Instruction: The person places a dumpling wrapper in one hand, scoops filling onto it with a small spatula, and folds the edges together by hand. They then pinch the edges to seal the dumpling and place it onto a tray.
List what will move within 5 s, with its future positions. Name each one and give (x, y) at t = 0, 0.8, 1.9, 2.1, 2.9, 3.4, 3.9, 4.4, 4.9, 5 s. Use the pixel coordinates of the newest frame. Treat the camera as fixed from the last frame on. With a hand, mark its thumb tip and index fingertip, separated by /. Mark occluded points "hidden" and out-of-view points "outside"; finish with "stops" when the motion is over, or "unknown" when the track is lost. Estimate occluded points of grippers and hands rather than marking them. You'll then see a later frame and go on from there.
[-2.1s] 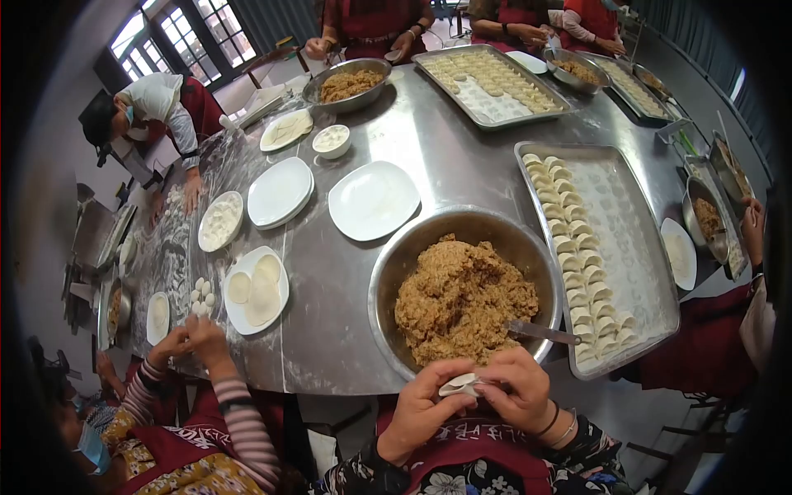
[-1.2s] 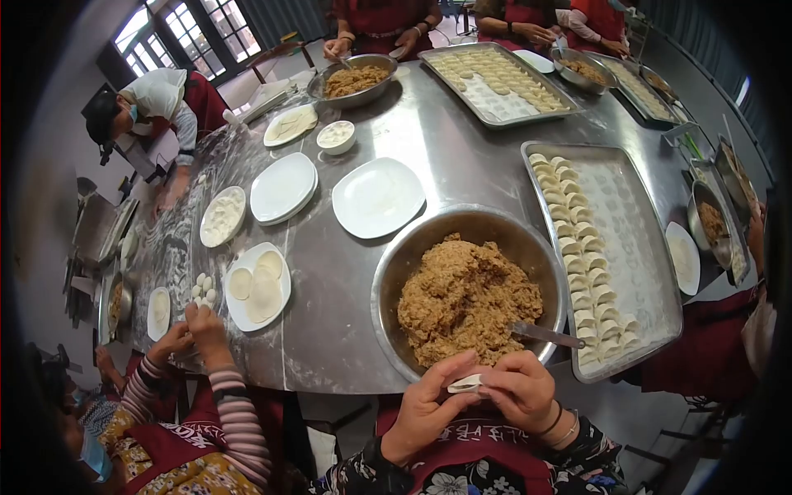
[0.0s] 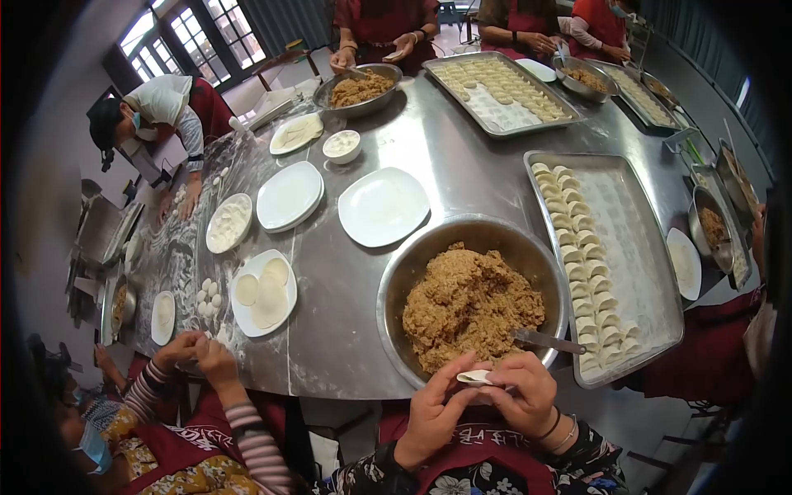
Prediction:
white folded dumpling: (475, 377) (480, 383) (479, 386) (485, 389) (479, 397) (483, 392) (499, 392) (490, 392) (482, 400) (473, 408)
left hand: (472, 390)/(472, 354) (475, 395)/(474, 358) (475, 401)/(481, 367) (472, 402)/(478, 370) (482, 410)/(482, 383) (484, 411)/(481, 375) (470, 395)/(492, 376) (456, 390)/(487, 373) (454, 383)/(490, 375) (454, 383)/(492, 375)
right hand: (484, 389)/(490, 378) (484, 392)/(488, 382) (479, 392)/(485, 385) (478, 397)/(485, 375) (479, 410)/(472, 401) (487, 396)/(484, 382) (511, 393)/(505, 362) (497, 387)/(495, 369) (485, 397)/(477, 383) (485, 399)/(477, 389)

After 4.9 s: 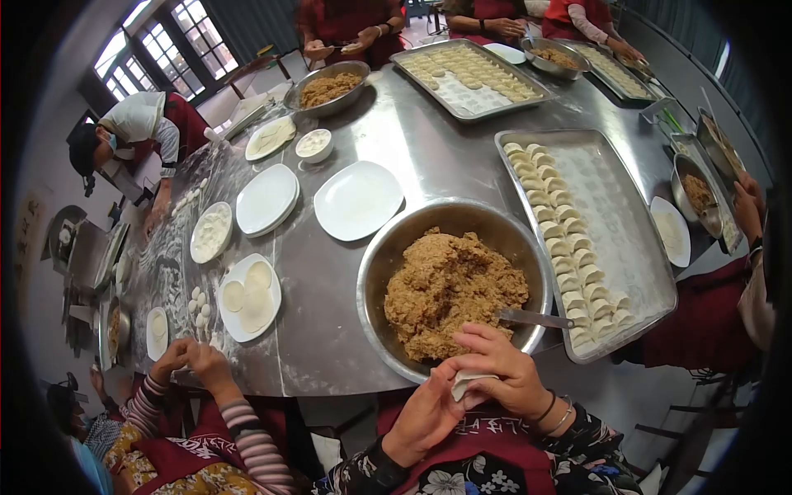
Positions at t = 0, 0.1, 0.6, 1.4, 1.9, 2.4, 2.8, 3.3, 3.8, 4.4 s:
white folded dumpling: (468, 382) (458, 391) (453, 397) (467, 389) (476, 384) (503, 381) (509, 381) (545, 389) (636, 274) (621, 284)
left hand: (436, 367)/(475, 357) (436, 367)/(477, 356) (439, 365)/(480, 366) (452, 369)/(483, 375) (450, 365)/(493, 365) (463, 361)/(502, 342) (464, 360)/(503, 343) (496, 367)/(525, 345) (396, 359)/(430, 333) (293, 360)/(311, 337)
right hand: (470, 379)/(460, 366) (471, 381)/(460, 371) (468, 392)/(461, 385) (464, 410)/(462, 398) (484, 394)/(475, 385) (506, 374)/(492, 353) (499, 389)/(496, 358) (518, 384)/(515, 362) (632, 278)/(631, 265) (622, 286)/(620, 276)

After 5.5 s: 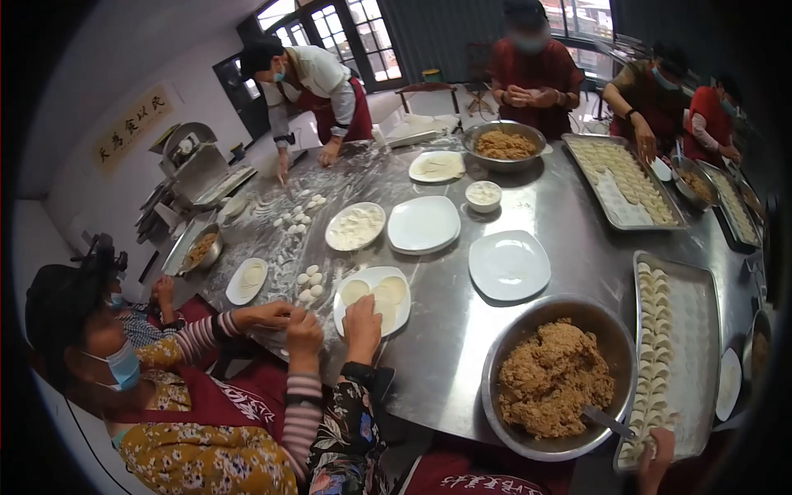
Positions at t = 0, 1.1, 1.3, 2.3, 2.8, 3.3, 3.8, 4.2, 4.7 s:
round dumpling wrapper: (381, 311) (433, 376) (434, 383) (433, 393) (481, 404) (479, 407) (507, 414) (538, 414) (513, 401)
small metal spatula: (609, 422) (618, 391) (618, 408) (599, 427) (617, 416) (579, 437) (596, 430) (550, 431) (546, 444)
left hand: (378, 314)/(373, 297) (426, 377)/(437, 363) (430, 388)/(439, 371) (423, 391)/(434, 379) (468, 407)/(486, 387) (467, 406)/(485, 390) (496, 415)/(511, 396) (517, 407)/(547, 393) (485, 397)/(520, 383)
right hand: (650, 443)/(655, 430) (626, 412)/(629, 401) (626, 421)/(628, 411) (617, 433)/(612, 426) (629, 429)/(626, 421) (580, 453)/(588, 444) (616, 442)/(614, 432) (561, 476)/(562, 464) (563, 483)/(566, 470)

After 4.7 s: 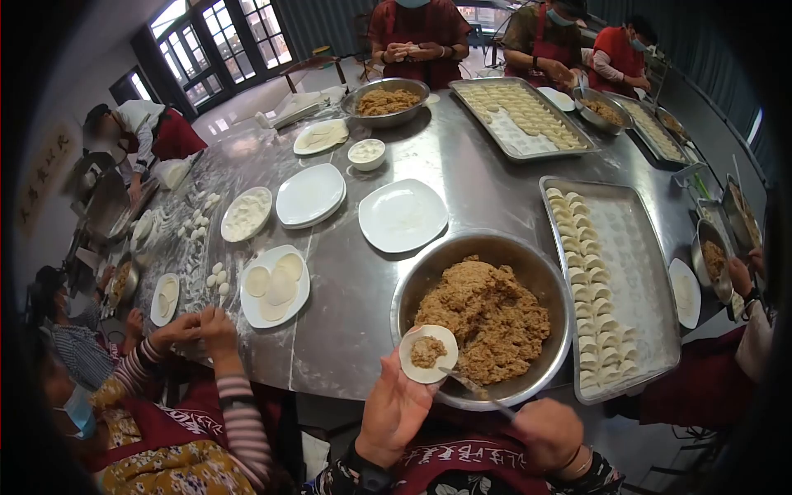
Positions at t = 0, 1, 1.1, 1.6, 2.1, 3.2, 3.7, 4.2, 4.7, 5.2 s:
round dumpling wrapper: (428, 354) (461, 379) (471, 380) (483, 393) (468, 402) (467, 392) (468, 393) (470, 390) (480, 396) (473, 392)
small metal spatula: (480, 394) (545, 340) (553, 342) (562, 347) stops
left hand: (381, 355)/(426, 333) (419, 371)/(450, 353) (430, 368)/(461, 354) (462, 381)/(485, 370) (489, 419)/(490, 378) (472, 403)/(477, 377) (473, 403)/(474, 375) (474, 396)/(474, 371) (479, 406)/(486, 384) (472, 401)/(476, 371)
right hand: (515, 434)/(511, 419) (576, 354)/(572, 347) (576, 355)/(578, 341) (509, 411)/(509, 411) (484, 398)/(490, 389) (484, 402)/(493, 392) stops

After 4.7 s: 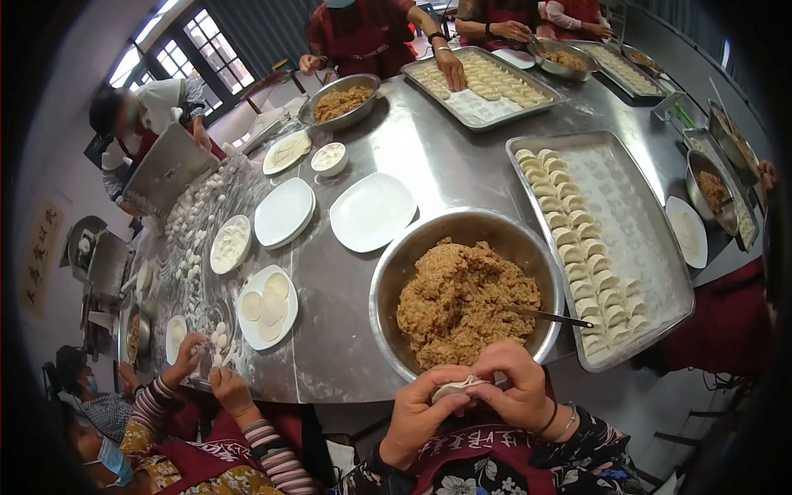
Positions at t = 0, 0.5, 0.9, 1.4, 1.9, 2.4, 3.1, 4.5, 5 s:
left hand: (463, 397)/(466, 374) (455, 392)/(455, 361) (469, 405)/(469, 370) (465, 396)/(469, 368) (459, 384)/(450, 350) (466, 391)/(472, 370) (467, 392)/(472, 365) (470, 398)/(466, 358) (479, 419)/(465, 372)
right hand: (469, 388)/(476, 379) (470, 389)/(476, 379) (473, 391)/(478, 381) (475, 392)/(481, 383) (475, 390)/(481, 378) (472, 387)/(478, 377) (473, 386)/(479, 377) (470, 384)/(473, 377) (476, 420)/(465, 411)

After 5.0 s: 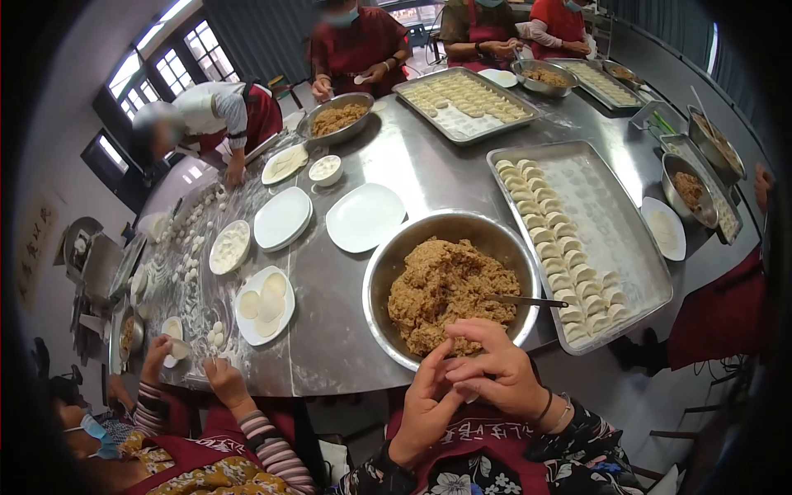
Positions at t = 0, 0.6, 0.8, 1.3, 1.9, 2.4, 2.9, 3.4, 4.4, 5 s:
round dumpling wrapper: (458, 360) (460, 371) (461, 375) (461, 364) (474, 355) (461, 363) (460, 388) (467, 381) (494, 366) (613, 247)
left hand: (466, 386)/(451, 343) (470, 388)/(465, 364) (469, 385)/(458, 363) (466, 388)/(456, 350) (435, 364)/(466, 343) (417, 361)/(459, 343) (433, 370)/(472, 356) (452, 362)/(488, 363) (454, 351)/(488, 327) (345, 359)/(382, 334)
right hand: (464, 384)/(452, 373) (467, 388)/(458, 382) (468, 384)/(462, 372) (467, 370)/(461, 358) (485, 350)/(475, 329) (467, 360)/(460, 344) (470, 379)/(458, 369) (474, 387)/(468, 383) (496, 372)/(485, 348) (614, 245)/(607, 235)

